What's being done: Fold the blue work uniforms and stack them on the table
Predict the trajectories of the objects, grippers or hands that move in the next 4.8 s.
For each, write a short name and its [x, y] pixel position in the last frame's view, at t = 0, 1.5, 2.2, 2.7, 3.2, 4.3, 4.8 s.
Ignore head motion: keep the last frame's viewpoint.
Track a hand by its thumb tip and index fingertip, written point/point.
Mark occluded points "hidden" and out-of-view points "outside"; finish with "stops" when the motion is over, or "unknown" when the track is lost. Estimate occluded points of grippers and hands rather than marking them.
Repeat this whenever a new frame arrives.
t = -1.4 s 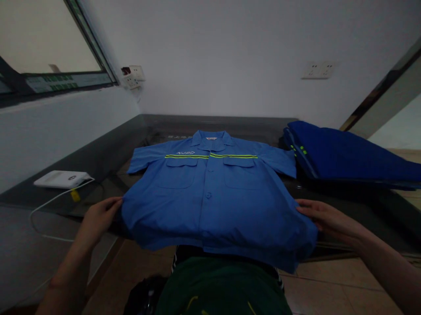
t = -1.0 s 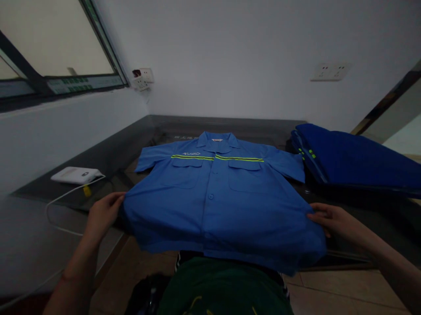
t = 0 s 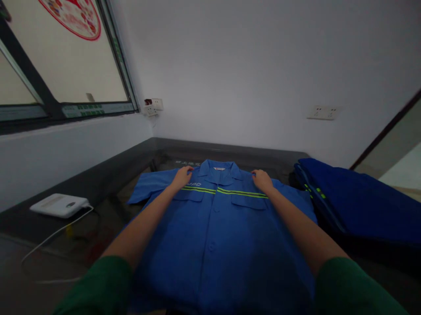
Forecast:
light blue work shirt with reflective stripes: [214, 223] [217, 209] [213, 209] [214, 216] [208, 217] [217, 223] [218, 221]
left hand: [191, 173]/[195, 170] [204, 156]/[205, 154] [107, 260]/[96, 261] unknown
right hand: [253, 176]/[252, 173] [245, 162]/[246, 162] [170, 176]/[167, 169] [160, 169]/[156, 169] [211, 160]/[210, 159] [230, 177]/[232, 169] [228, 177]/[232, 171]

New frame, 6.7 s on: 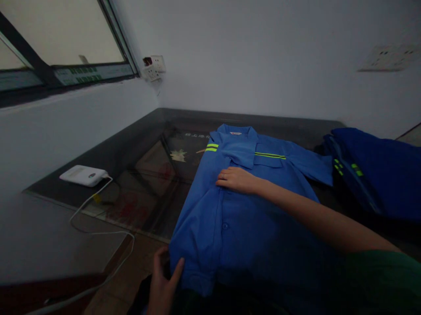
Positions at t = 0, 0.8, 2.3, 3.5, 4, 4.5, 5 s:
light blue work shirt with reflective stripes: [230, 196] [231, 203] [232, 191] [233, 176] [232, 183] [233, 178] [233, 178]
left hand: [177, 258]/[170, 250] [177, 301]/[181, 301] unknown
right hand: [222, 184]/[218, 185] [228, 167]/[223, 167] [244, 173]/[236, 173] [245, 158]/[241, 155] [249, 167]/[245, 162] [233, 162]/[229, 157] [230, 162]/[231, 159]

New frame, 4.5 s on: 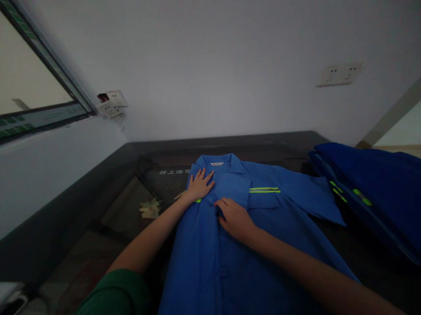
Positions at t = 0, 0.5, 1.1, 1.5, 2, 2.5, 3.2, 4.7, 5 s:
left hand: [214, 182]/[213, 172] [203, 186]/[211, 181] [210, 217]/[218, 211] [212, 217]/[215, 201] [210, 217]/[217, 208] [215, 212]/[218, 209] [215, 211]/[217, 210] [218, 216]/[207, 194] [221, 220]/[207, 194]
right hand: [221, 216]/[214, 208] [217, 217]/[217, 212] [218, 217]/[216, 217] [219, 210]/[214, 208] [217, 210]/[218, 211] [220, 214]/[218, 214] [226, 225]/[222, 224] [213, 211]/[211, 207] [213, 210]/[217, 203]

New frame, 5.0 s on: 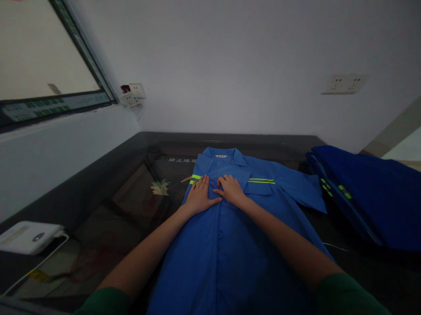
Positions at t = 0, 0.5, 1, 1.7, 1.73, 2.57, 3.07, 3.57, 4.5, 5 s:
light blue work shirt with reflective stripes: [222, 215] [222, 215] [222, 215] [222, 215] [222, 215] [222, 215] [222, 215] [190, 223] hidden hidden
left hand: [221, 199]/[210, 178] [221, 200]/[210, 178] [213, 178]/[208, 170] [199, 158]/[195, 154] [198, 157]/[194, 153] [198, 152]/[199, 147] [218, 176]/[215, 168] unknown
right hand: [214, 191]/[218, 186] [213, 192]/[218, 188] [213, 192]/[218, 188] [213, 191]/[217, 189] [213, 191]/[217, 189] [213, 191]/[217, 189] [213, 191]/[218, 189] [214, 191]/[218, 188] outside unknown

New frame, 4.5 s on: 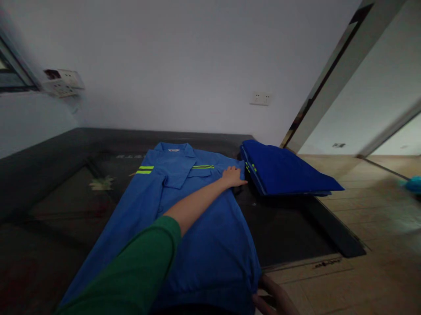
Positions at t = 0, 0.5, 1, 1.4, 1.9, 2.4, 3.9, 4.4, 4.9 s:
left hand: [245, 182]/[238, 172] [234, 166]/[240, 158] unknown

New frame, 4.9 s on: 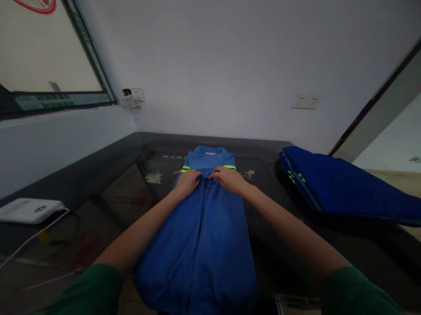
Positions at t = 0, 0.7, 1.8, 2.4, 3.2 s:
left hand: [199, 180]/[203, 176] [198, 187]/[202, 178] [200, 184]/[206, 184] [209, 189]/[211, 179] [204, 191]/[213, 178]
right hand: [217, 179]/[209, 180] [209, 177]/[205, 178] [209, 175]/[209, 177] [206, 177]/[206, 175] [228, 153]/[227, 152]

